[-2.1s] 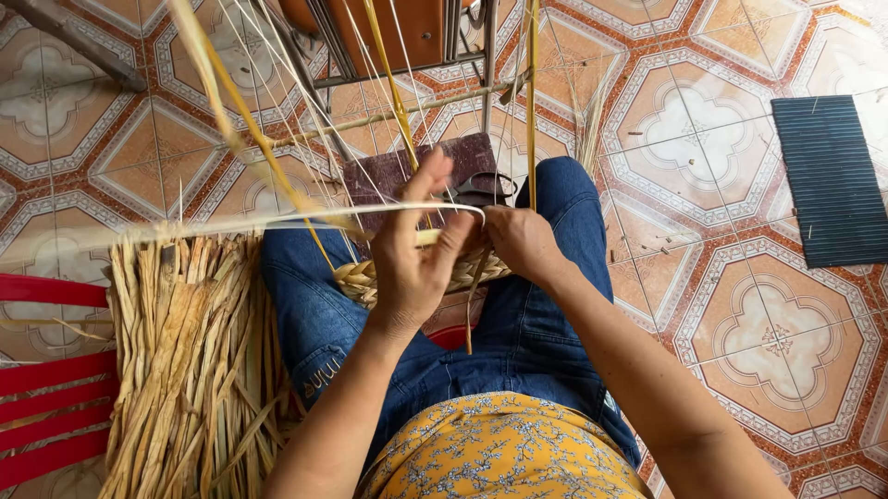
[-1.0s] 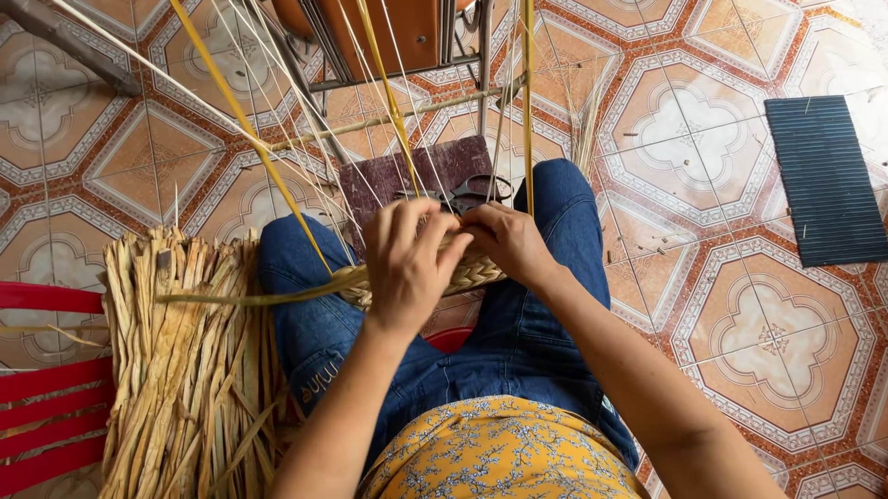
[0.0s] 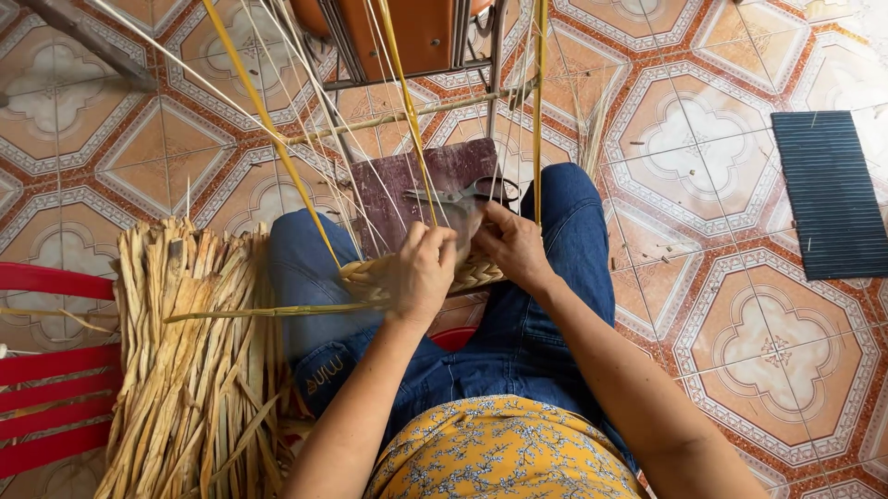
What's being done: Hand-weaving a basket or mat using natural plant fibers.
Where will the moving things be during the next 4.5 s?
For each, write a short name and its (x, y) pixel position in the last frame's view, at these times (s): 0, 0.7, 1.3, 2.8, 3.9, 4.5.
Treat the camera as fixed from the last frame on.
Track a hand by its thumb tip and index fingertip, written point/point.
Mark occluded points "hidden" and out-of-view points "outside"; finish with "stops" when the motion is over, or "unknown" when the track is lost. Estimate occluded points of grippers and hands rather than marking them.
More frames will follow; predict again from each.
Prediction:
yellow wire frame with woven panel: (437, 272) (426, 274) (430, 275) (439, 269) (454, 264) (453, 261)
greenish-tan fiber strand: (298, 310) (350, 308) (339, 310) (313, 321) (305, 314) (338, 258)
long tan fiber strand: hidden (178, 351) (151, 347) (268, 379) (278, 372) (283, 263)
left hand: (450, 238)/(448, 239) (238, 252)/(232, 251) (118, 207)/(126, 208) (459, 240)/(458, 235) (437, 253)/(445, 237) (445, 256)/(442, 243)
right hand: (474, 229)/(476, 219) (476, 223)/(477, 220) (477, 224)/(480, 223) (490, 245)/(495, 238) (479, 209)/(482, 199) (466, 229)/(469, 222)

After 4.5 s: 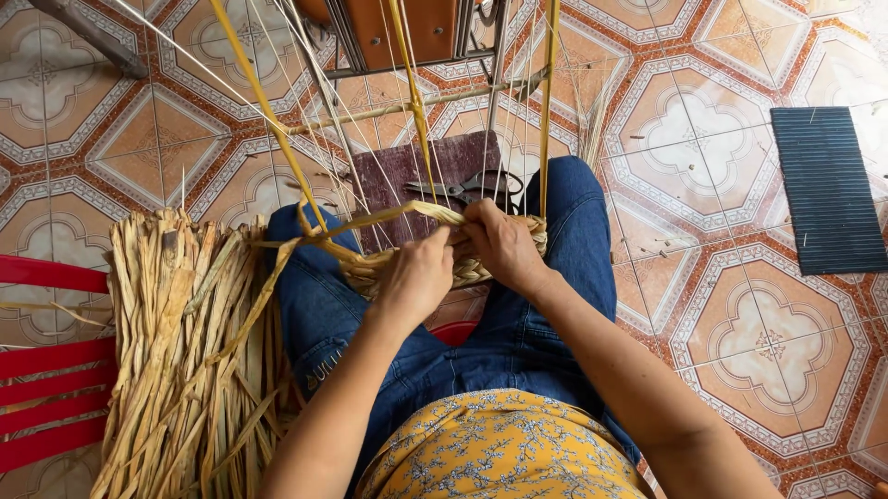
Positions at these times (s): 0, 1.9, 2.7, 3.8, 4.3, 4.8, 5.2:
greenish-tan fiber strand: (340, 252) (337, 300) (313, 261) (308, 345) (316, 373) (392, 317) (357, 354)
long tan fiber strand: (284, 256) (266, 241) (257, 240) (293, 221) (477, 243) (381, 232) (266, 302)
left hand: (447, 252)/(444, 238) (221, 320)/(217, 304) (418, 246)/(412, 247) (425, 213)/(433, 190) (437, 241)/(427, 241) (365, 250)/(366, 248) (236, 294)/(269, 315)
right hand: (469, 225)/(473, 218) (461, 214)/(464, 212) (450, 244)/(446, 223) (451, 212)/(453, 216) (452, 228)/(449, 209) (476, 214)/(474, 199) (472, 221)/(466, 203)

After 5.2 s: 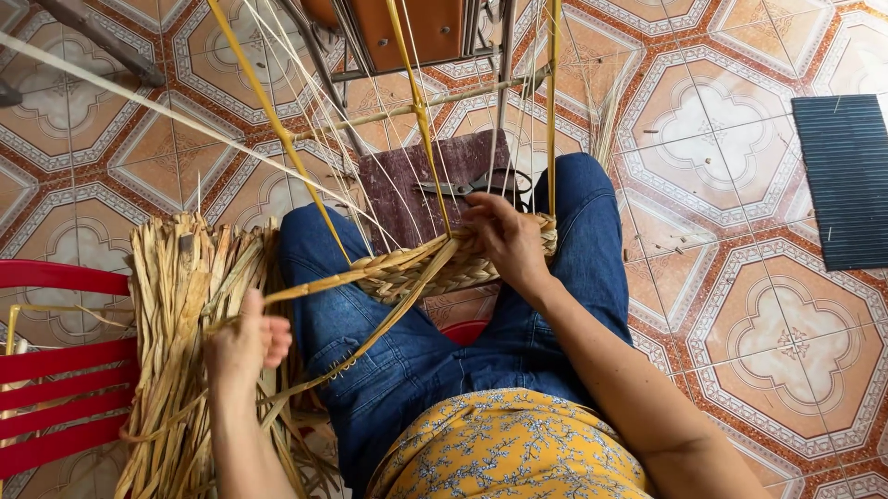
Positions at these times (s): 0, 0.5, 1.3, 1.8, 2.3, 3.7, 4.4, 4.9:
greenish-tan fiber strand: (361, 349) (304, 374) (325, 242) (294, 250) (301, 268) (284, 317) (320, 331) (280, 297)
long tan fiber strand: (271, 298) (260, 319) (254, 317) (255, 312) (254, 309) (239, 283) (217, 293) (214, 293)
left hand: (242, 290)/(274, 311) (420, 265)/(413, 249) (420, 216)/(424, 220) (402, 248)/(390, 239) (411, 239)/(406, 239) (381, 247)/(374, 245) (410, 257)/(398, 244) (392, 243)/(378, 243)
right hand: (475, 217)/(469, 199) (461, 236)/(452, 215) (447, 227)/(445, 214) (440, 231)/(439, 223) (427, 237)/(426, 222) (417, 229)/(419, 219) (424, 221)/(426, 207) (404, 234)/(411, 224)

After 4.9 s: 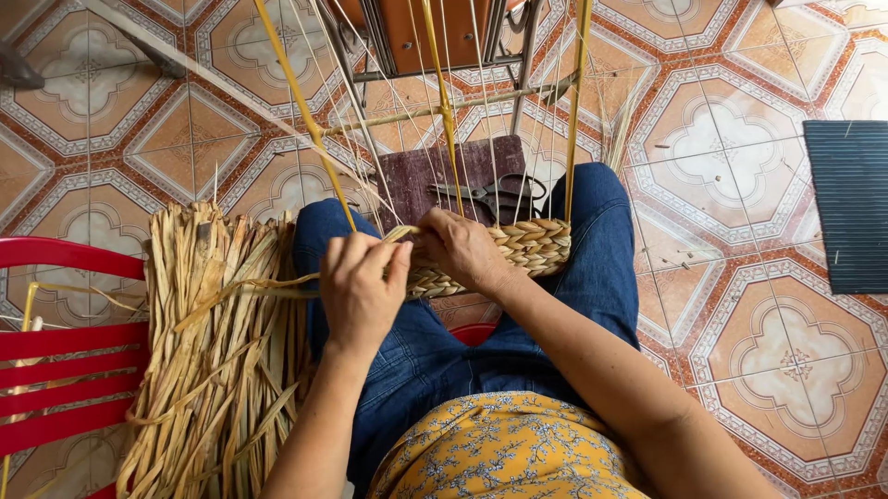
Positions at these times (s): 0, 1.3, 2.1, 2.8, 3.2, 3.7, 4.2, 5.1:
greenish-tan fiber strand: (298, 292) (300, 307) (329, 269) (322, 198) (294, 258) (378, 278) (321, 213) (353, 287)
long tan fiber strand: (236, 286) (237, 287) (275, 348) (273, 342) (257, 347) (265, 287) (253, 287) (250, 347)
left hand: (409, 246)/(396, 245) (384, 268)/(373, 263) (305, 282)/(316, 274) (359, 200)/(375, 212) (348, 249)/(339, 214) (388, 287)/(390, 249) (376, 254)/(370, 245) (359, 270)/(347, 259)
right hand: (420, 238)/(427, 229) (416, 231)/(423, 229) (400, 260)/(397, 247) (415, 229)/(417, 227) (402, 235)/(410, 236) (404, 219)/(411, 217) (387, 239)/(394, 231) (377, 243)/(384, 240)

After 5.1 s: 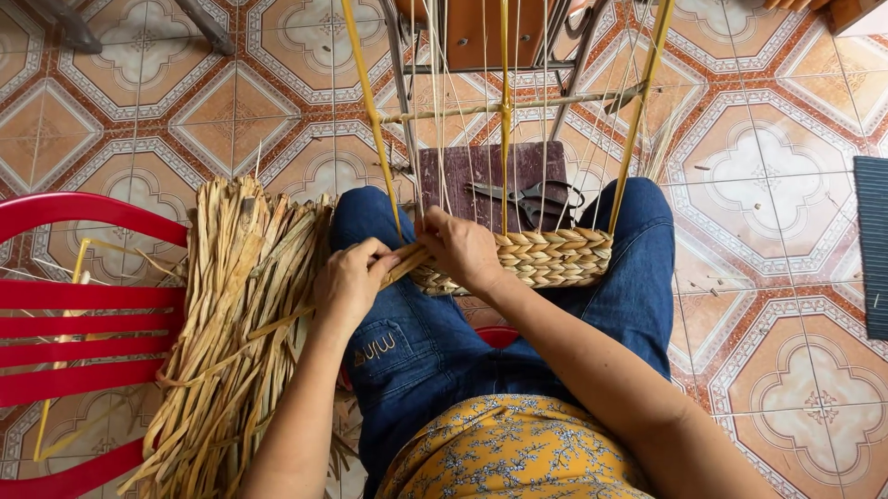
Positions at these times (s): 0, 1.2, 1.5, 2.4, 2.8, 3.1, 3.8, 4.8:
greenish-tan fiber strand: (388, 274) (353, 194) (410, 344) (383, 335) (387, 303) (343, 290) (430, 186) (427, 288)
long tan fiber strand: (284, 322) (283, 291) (350, 139) (287, 271) (289, 283) (281, 255) (343, 301) (450, 312)
left hand: (396, 259)/(385, 246) (399, 239)/(393, 237) (393, 220)/(405, 206) (253, 265)/(279, 270) (427, 344)/(435, 311) (394, 259)/(396, 259) (401, 234)/(406, 228) (414, 243)/(420, 236)
right hand: (417, 234)/(424, 231) (419, 229)/(424, 215) (410, 226)/(416, 227) (379, 251)/(390, 246) (356, 248)/(373, 241) (347, 244)/(362, 232) (424, 228)/(428, 195) (449, 291)/(434, 283)

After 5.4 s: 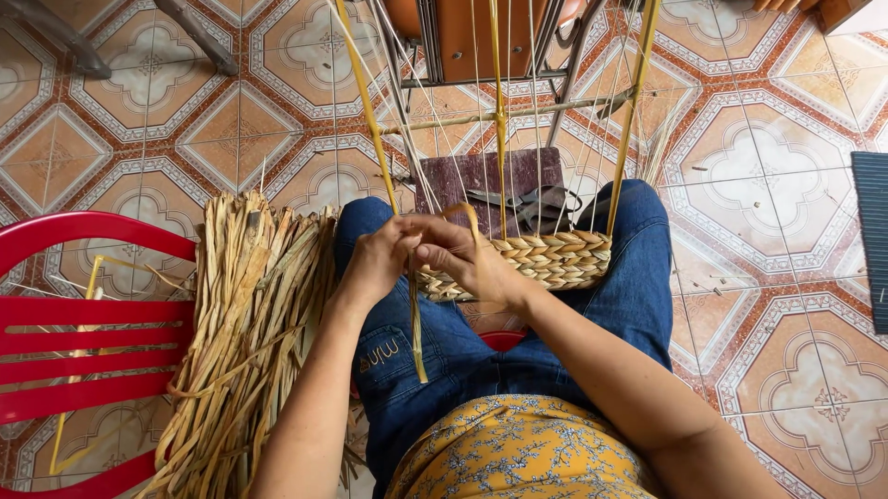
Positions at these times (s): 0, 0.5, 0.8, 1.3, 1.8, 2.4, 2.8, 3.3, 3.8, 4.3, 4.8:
greenish-tan fiber strand: (416, 326) (440, 315) (442, 311) (455, 259) (484, 228) (471, 244) (473, 242) (458, 251) (490, 267) stops
long tan fiber strand: (468, 215) (465, 244) (466, 249) (546, 254) (505, 295) (513, 291) (487, 256) (485, 237) (538, 212) (485, 242) (479, 242)
left hand: (414, 233)/(415, 232) (421, 236)/(430, 230) (413, 231)/(424, 232) (424, 239)/(426, 236) (434, 236)/(435, 236) (434, 233)/(417, 224) (447, 244)/(446, 238) (434, 233)/(429, 230) (450, 238)/(453, 234) (442, 231)/(439, 219) (453, 235)/(454, 226)
right hand: (417, 253)/(403, 235) (468, 253)/(475, 238) (478, 254)/(479, 245) (447, 235)/(446, 231) (451, 240)/(459, 224) (484, 247)/(503, 240) (494, 238)/(497, 230) (449, 234)/(451, 226) (486, 239)/(486, 217) (506, 245)/(518, 241) (496, 257)/(483, 246)

